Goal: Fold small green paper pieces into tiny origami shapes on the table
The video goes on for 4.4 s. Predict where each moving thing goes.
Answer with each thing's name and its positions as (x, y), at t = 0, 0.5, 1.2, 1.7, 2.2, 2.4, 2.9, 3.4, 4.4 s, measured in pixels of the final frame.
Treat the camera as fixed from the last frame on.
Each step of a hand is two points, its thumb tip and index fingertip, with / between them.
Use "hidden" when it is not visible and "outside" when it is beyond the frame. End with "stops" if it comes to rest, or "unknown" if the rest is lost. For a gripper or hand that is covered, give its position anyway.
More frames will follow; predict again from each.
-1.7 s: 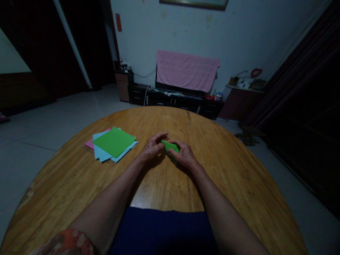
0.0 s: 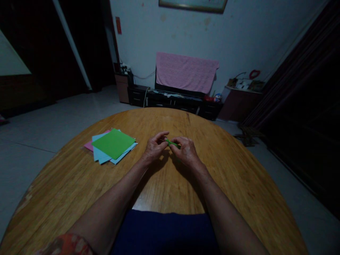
folded green origami paper: (172, 143) (173, 144) (173, 146) (172, 147) (180, 154) (182, 158) (184, 161) (180, 157) (172, 155)
left hand: (169, 142)/(169, 133) (167, 143)/(169, 143) (167, 146)/(167, 147) (166, 147)/(167, 150) (171, 153)/(170, 153) (174, 159)/(173, 155) (173, 149)/(174, 146) (176, 147)/(173, 153) (170, 147)/(169, 149)
right hand: (171, 144)/(169, 143) (173, 145)/(171, 146) (174, 148)/(170, 149) (174, 147)/(170, 149) (181, 145)/(179, 152) (179, 151)/(182, 160) (180, 149)/(181, 156) (178, 146)/(178, 152) (172, 150)/(171, 152)

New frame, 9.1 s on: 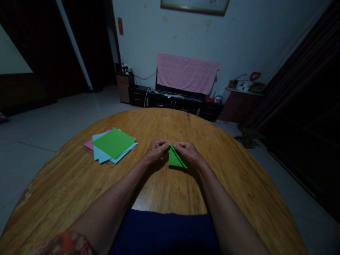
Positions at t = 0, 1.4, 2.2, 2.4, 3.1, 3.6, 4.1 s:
right hand: (173, 145)/(172, 151) (173, 144)/(173, 147) (175, 142)/(175, 144) (174, 142)/(175, 144) (172, 145)/(171, 145) (173, 145)/(173, 146) (171, 146)/(172, 149)

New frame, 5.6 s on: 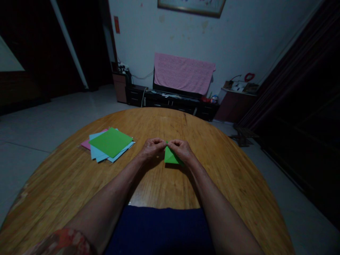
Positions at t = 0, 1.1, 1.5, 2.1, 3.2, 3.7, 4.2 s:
folded green origami paper: (171, 156) (170, 137) (170, 143) (169, 142) (173, 150) (173, 158) (171, 158)
left hand: (168, 144)/(165, 146) (161, 136)/(158, 137) unknown
right hand: (168, 143)/(168, 147) (178, 135)/(177, 136) (174, 138)/(174, 137) (171, 139)/(171, 139) (173, 140)/(169, 149) (165, 149)/(162, 153) (169, 147)/(164, 146)

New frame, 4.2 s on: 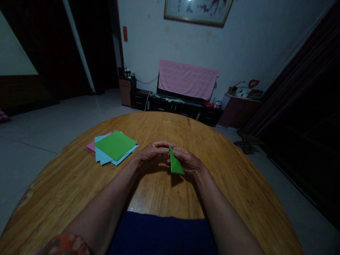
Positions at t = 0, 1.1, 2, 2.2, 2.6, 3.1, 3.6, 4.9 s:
folded green origami paper: (175, 164) (172, 160) (172, 160) (170, 159) (169, 159) (170, 159) (173, 161) (173, 161)

